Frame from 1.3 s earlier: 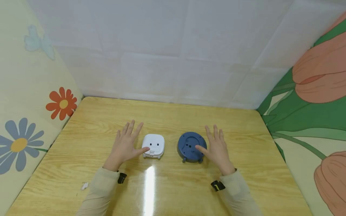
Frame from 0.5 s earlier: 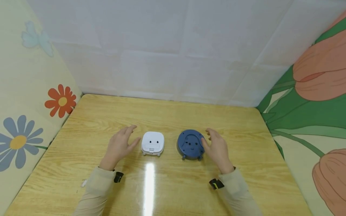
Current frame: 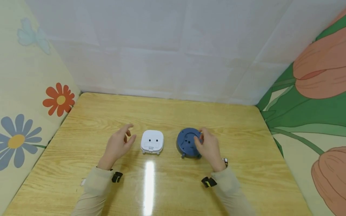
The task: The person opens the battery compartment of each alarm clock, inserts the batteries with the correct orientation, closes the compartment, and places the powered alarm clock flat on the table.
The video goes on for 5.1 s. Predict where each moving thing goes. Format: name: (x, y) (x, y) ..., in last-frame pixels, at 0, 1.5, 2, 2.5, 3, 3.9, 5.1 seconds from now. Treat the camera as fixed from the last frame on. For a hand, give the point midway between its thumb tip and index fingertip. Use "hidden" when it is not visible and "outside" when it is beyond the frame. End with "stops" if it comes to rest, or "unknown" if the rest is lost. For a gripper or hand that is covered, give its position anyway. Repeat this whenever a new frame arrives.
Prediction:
left hand: (135, 131) (137, 134) (140, 136) (143, 136) stops
right hand: (198, 136) (169, 139) (164, 139) (163, 139) (161, 140) (155, 145) (153, 146)

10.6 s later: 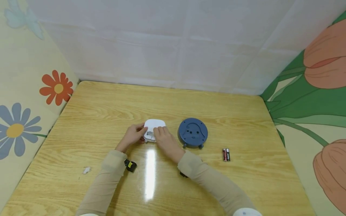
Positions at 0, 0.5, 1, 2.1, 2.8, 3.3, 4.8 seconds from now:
white battery cover: (152, 132) (153, 133) (155, 134) (165, 140) (172, 147) (173, 151) (172, 160)
right hand: (158, 133) (156, 134) (159, 135) (167, 143) (175, 150) (175, 154) (176, 163)

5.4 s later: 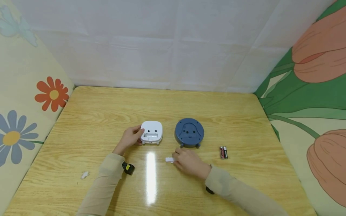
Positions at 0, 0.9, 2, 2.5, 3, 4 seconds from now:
right hand: (174, 162) (193, 150) (217, 146) (226, 146) (230, 147) (227, 151)

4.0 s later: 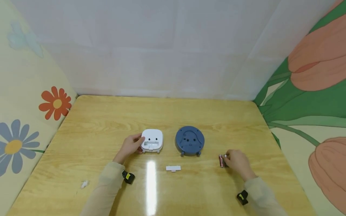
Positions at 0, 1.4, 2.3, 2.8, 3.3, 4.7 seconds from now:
black and silver battery: (226, 159) (227, 153) (219, 143) (211, 137) (203, 135) (177, 135)
right hand: (228, 159) (227, 153) (219, 142) (210, 138) (202, 137) (176, 136)

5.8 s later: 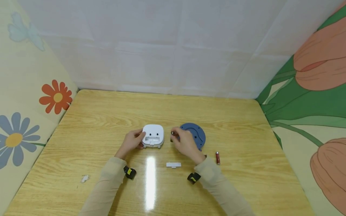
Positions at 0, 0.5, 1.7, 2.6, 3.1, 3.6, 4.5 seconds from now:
black and silver battery: (172, 136) (166, 137) (159, 139) (158, 139) (156, 139) (155, 139) (153, 139)
right hand: (171, 135) (167, 137) (160, 140) (161, 140) (161, 141) stops

